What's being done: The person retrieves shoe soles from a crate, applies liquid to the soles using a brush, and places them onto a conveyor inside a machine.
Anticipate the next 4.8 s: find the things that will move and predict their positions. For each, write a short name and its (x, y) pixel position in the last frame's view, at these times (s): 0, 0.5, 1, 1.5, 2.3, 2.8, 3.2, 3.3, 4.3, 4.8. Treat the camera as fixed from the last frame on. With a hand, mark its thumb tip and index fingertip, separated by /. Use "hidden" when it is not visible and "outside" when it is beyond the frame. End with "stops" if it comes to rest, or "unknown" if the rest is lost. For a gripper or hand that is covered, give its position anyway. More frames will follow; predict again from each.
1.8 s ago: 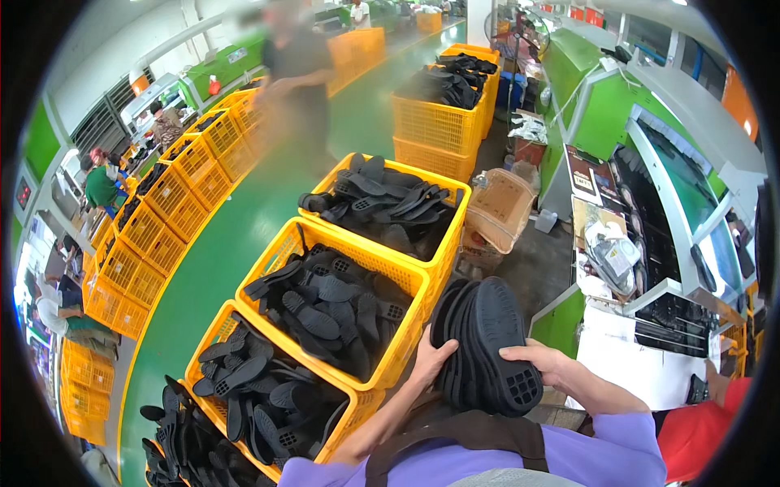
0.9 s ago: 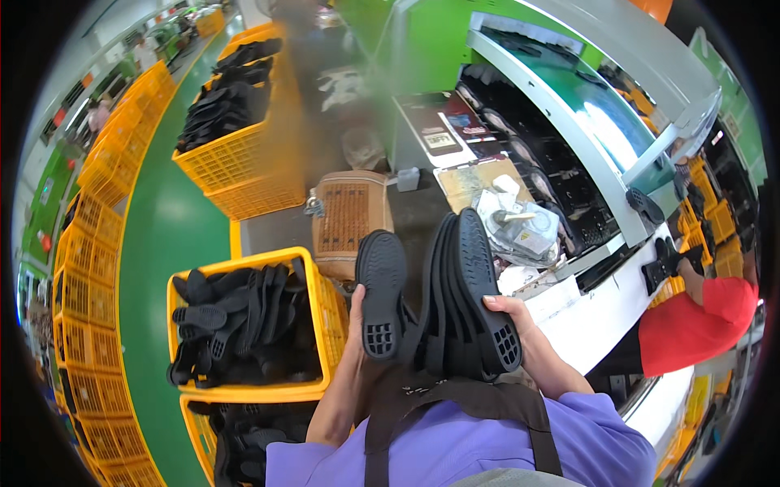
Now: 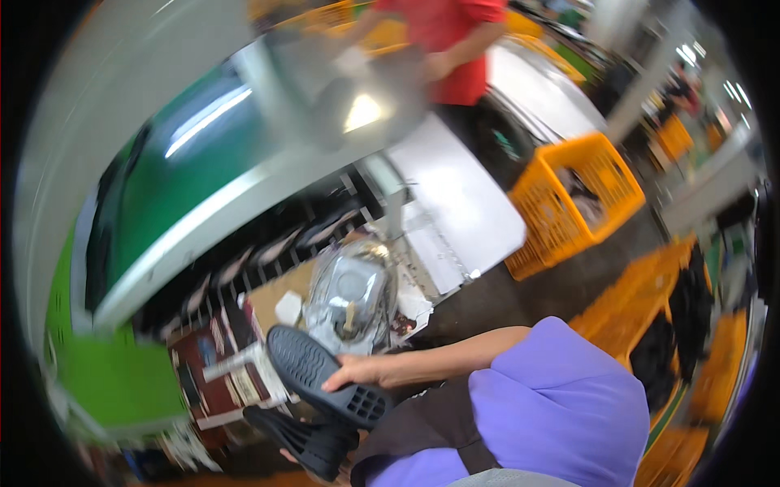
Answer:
stack of black shoe soles: (323, 377) (268, 367) (247, 355) (239, 362) stops
stack of black shoe soles: (305, 441) (207, 375) (213, 372) (212, 370) (217, 379) stops
left hand: (285, 407)/(289, 393) (200, 371)/(192, 363) (204, 368)/(219, 363) (199, 364)/(206, 365) (210, 429)/(212, 418) outside outside outside (329, 455)/(316, 430) (349, 422)/(348, 400)
right hand: (323, 389)/(317, 378) (263, 368)/(265, 369) (232, 354)/(243, 351) (224, 347)/(226, 349) (238, 343)/(249, 345) (270, 343)/(268, 340) stops

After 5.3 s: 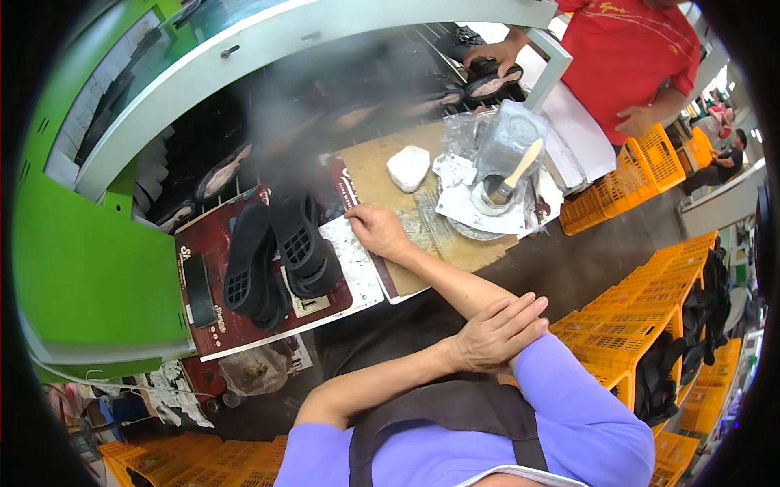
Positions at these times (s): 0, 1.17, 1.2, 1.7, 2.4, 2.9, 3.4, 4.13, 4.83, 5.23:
black shoe sole: hidden hidden hidden hidden hidden hidden hidden (669, 361) (627, 189) (519, 81)
left hand: (528, 354)/(540, 317) (225, 53)/(225, 12) (227, 51)/(226, 11) (228, 50)/(225, 17) (223, 47)/(217, 18) (203, 65)/(203, 28) (125, 203)/(104, 181) (166, 130)/(140, 96) (214, 80)/(177, 57) (211, 79)/(175, 61)
right hand: (353, 218)/(349, 215) (462, 321)/(456, 316) (485, 323)/(476, 317) (609, 351)/(611, 348) (597, 346)/(597, 344) (633, 371)/(638, 369) (620, 367)/(632, 362) (672, 359)/(668, 355) (666, 207)/(655, 201) (561, 77)/(555, 84)

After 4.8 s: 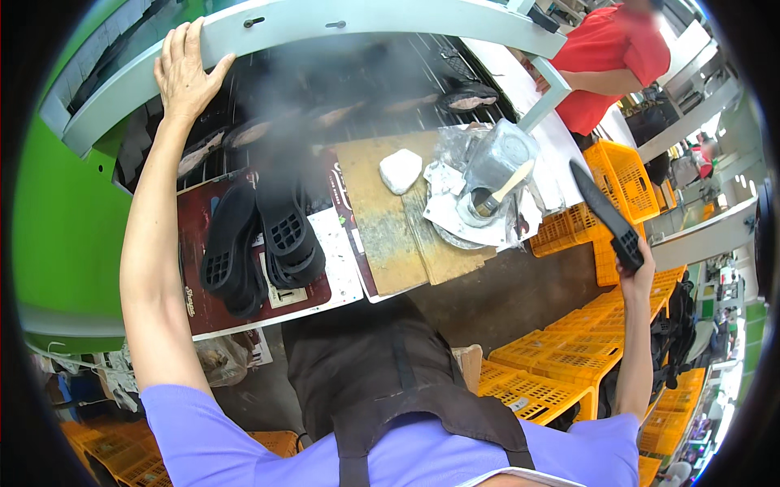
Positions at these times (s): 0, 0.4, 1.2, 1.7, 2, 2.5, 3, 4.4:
black shoe sole: (607, 217) (522, 105) (466, 76) (455, 71) stops
black shoe sole: (228, 237) (228, 237) (228, 237) (228, 237) (228, 237) (228, 237) (228, 237) (251, 208)
white-handled paintbrush: (506, 187) (506, 187) (506, 187) (506, 187) (506, 187) (506, 187) (506, 187) (517, 211)
left hand: (229, 49)/(201, 16) (227, 47)/(197, 20) (226, 47)/(190, 23) (228, 49)/(196, 22) (230, 50)/(201, 18) (227, 67)/(199, 21) (224, 76)/(193, 26) (245, 217)/(246, 208)
right hand: (641, 237)/(630, 230) (560, 107)/(554, 113) (487, 84)/(485, 88) (492, 101)/(488, 94) (486, 208)/(479, 198) (393, 311)/(384, 301) (508, 205)/(509, 205) (503, 213)/(500, 212)

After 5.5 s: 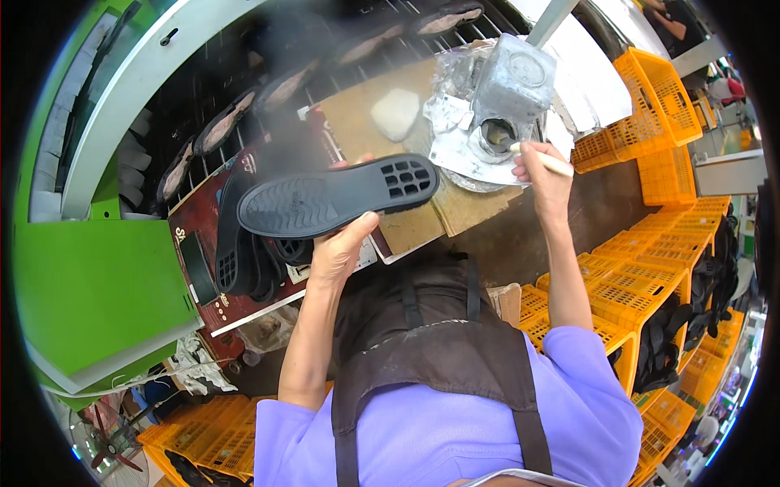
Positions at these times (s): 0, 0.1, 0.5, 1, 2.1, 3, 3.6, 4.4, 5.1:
black shoe sole: (339, 196) (340, 192) (356, 184) (388, 202) (427, 230) (372, 216) (387, 229) (397, 266) (375, 242)
white-handled paintbrush: (539, 157) (530, 170) (531, 190) (477, 207) (447, 191) (406, 263) (411, 283) (401, 270) (435, 233)
left hand: (375, 216)/(348, 159) (379, 209)/(348, 156) (400, 198)/(362, 151) (442, 205)/(411, 154) (433, 273)/(440, 250) (336, 201)/(385, 203) (356, 196)/(395, 198) (408, 255)/(433, 255) (346, 209)/(395, 221)
right hand: (524, 146)/(521, 147) (518, 157)/(517, 155) (526, 182)/(528, 173) (481, 205)/(479, 192) (441, 184)/(436, 175) (406, 258)/(400, 246) (421, 274)/(415, 264) (436, 261)/(412, 251) (460, 237)/(443, 232)

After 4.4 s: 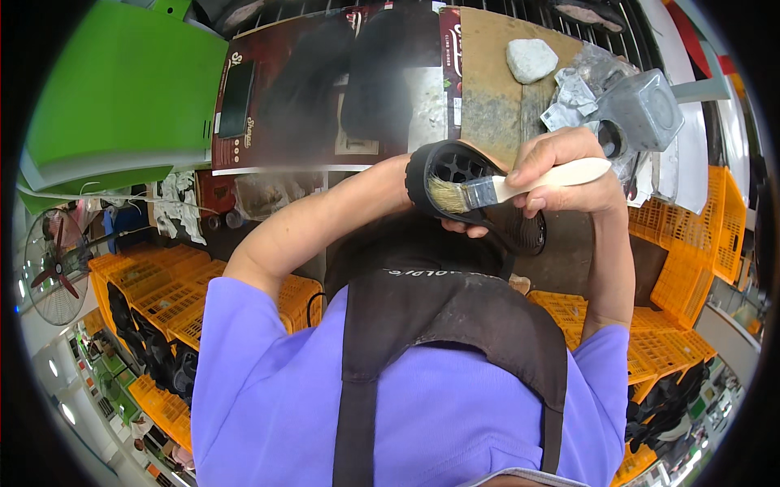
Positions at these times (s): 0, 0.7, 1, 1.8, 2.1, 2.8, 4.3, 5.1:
black shoe sole: (469, 189) (459, 152) (457, 168) (448, 147) (447, 124) (446, 133) hidden hidden
white-handled paintbrush: (518, 185) (553, 177) (558, 166) (533, 168) (499, 159) (512, 185) (552, 129) (559, 139)
left hand: (495, 182)/(514, 198) (452, 103)/(497, 143) (442, 109)/(492, 160) (432, 120)/(463, 141) (420, 90)/(471, 116) (422, 104)/(467, 129) unknown
right hand: (533, 202)/(515, 178) (554, 197)/(550, 180) (547, 174)/(540, 154) (528, 160)/(521, 163) (495, 186)/(485, 162) (503, 194)/(496, 172) (543, 141)/(539, 120) (549, 143)/(547, 124)

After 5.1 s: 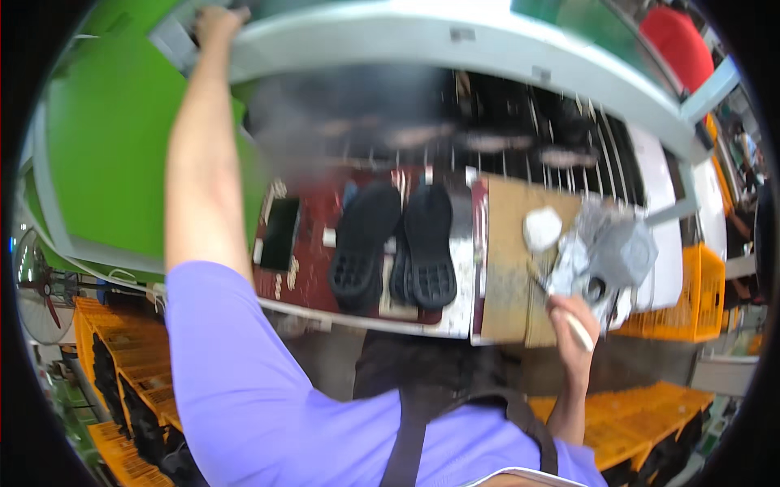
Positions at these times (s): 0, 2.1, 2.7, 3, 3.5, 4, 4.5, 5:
black shoe sole: (430, 245) (494, 234) (493, 274) (506, 291) (517, 317) (509, 327) (507, 326) (494, 300)
white-handled paintbrush: (563, 310) (602, 326) (600, 338) (588, 354) (547, 347) (557, 337) (555, 322) (527, 353)
left hand: (261, 10)/(223, 13) (467, 246)/(502, 235) (521, 307)/(516, 246) (540, 320)/(533, 260) (548, 354)/(546, 289) (517, 383)/(531, 354) (496, 312)/(522, 334) (479, 274)/(514, 296)
right hand: (556, 314)/(556, 300) (600, 313)/(600, 308) (598, 330)/(604, 323) (584, 358)/(592, 346) (538, 348)/(548, 336) (551, 338)/(556, 323) (546, 322)/(549, 310) (518, 358)/(523, 344)

